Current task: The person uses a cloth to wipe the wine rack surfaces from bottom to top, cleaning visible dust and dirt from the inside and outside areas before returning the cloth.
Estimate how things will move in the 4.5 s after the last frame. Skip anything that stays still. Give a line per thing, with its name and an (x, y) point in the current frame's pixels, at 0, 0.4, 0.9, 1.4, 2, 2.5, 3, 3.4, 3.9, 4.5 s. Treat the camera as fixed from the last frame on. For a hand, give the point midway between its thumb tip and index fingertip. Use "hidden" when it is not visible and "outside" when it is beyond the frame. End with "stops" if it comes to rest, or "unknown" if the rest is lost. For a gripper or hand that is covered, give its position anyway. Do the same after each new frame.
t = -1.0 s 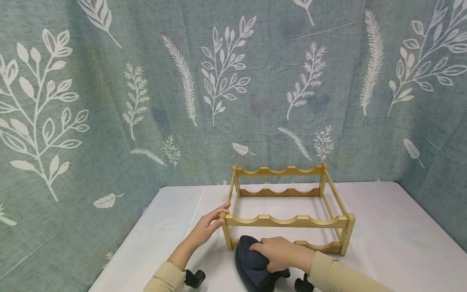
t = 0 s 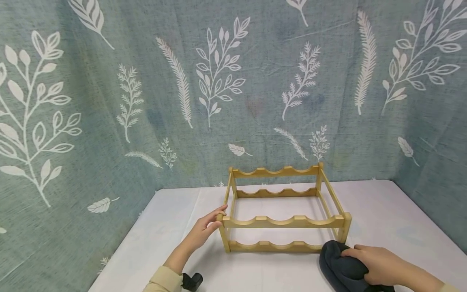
dark gray cloth: (330, 258) (354, 252) (350, 263) (353, 250) (346, 264) (316, 259) (233, 250) (240, 246) (302, 245) (328, 248)

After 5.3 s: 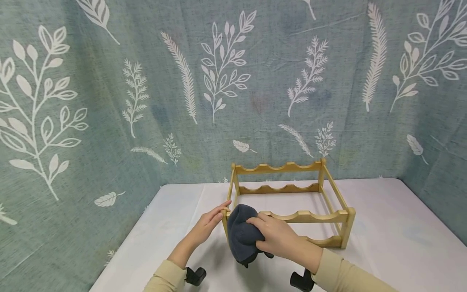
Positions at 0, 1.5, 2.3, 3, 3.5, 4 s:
dark gray cloth: (244, 234) (302, 169) (264, 206) (271, 211) (290, 212) (311, 213)
left hand: (219, 212) (218, 212) (221, 230) stops
right hand: (246, 231) (300, 168) (257, 201) (265, 208) unknown

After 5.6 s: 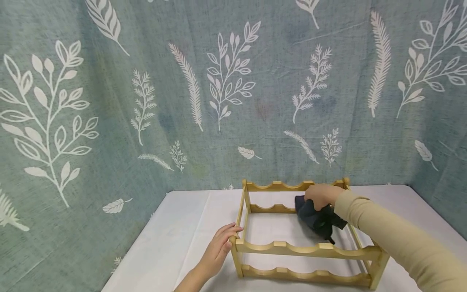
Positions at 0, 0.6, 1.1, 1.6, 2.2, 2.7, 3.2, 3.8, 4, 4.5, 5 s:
dark gray cloth: (316, 217) (260, 198) (317, 201) (292, 206) (283, 203) (332, 186) (343, 175) (350, 182) (358, 194) (369, 213) (363, 196)
wooden wine rack: (300, 233) (300, 233) (300, 233) (300, 233) (300, 233) (300, 233) (300, 233) (296, 233) (291, 230) (286, 223) (289, 222)
left hand: (227, 239) (227, 238) (227, 238) (228, 237) (228, 238) (227, 238) (227, 238) (219, 228) (213, 218) (214, 191) (258, 218)
right hand: (296, 204) (257, 191) (310, 193) (284, 197) (275, 195) (333, 171) (336, 172) (342, 178) (351, 189) (362, 211) (361, 193)

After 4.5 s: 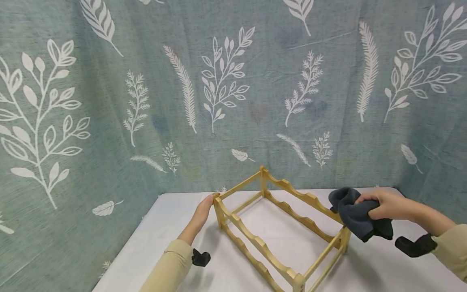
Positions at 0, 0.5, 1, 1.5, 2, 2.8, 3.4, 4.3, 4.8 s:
dark gray cloth: (358, 214) (353, 197) (344, 209) (350, 224) (339, 233) (297, 260) (250, 283) (270, 288) (281, 290)
left hand: (207, 193) (251, 219) (268, 249) (256, 237) (245, 220) (241, 223) (238, 220) unknown
right hand: (351, 212) (350, 195) (338, 213) (344, 227) (331, 239) (297, 259) outside outside unknown

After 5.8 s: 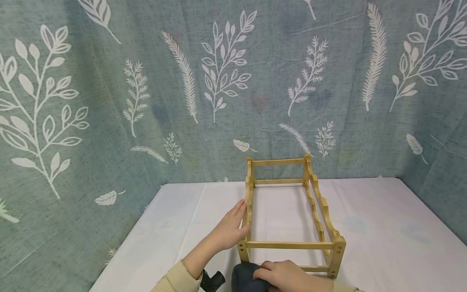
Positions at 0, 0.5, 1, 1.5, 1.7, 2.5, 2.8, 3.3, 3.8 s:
dark gray cloth: (249, 278) (293, 278) (317, 272) (347, 264) (343, 266) (340, 271) (341, 265) (271, 267) (270, 261)
right hand: (250, 283) (290, 287) unknown

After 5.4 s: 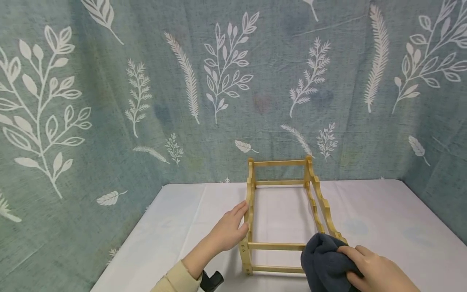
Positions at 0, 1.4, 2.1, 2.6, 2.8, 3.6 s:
dark gray cloth: (328, 264) (241, 270) (245, 278) (271, 246) (286, 210) (280, 187)
right hand: (328, 263) (243, 274) (248, 282) (267, 235) (281, 200) (269, 180)

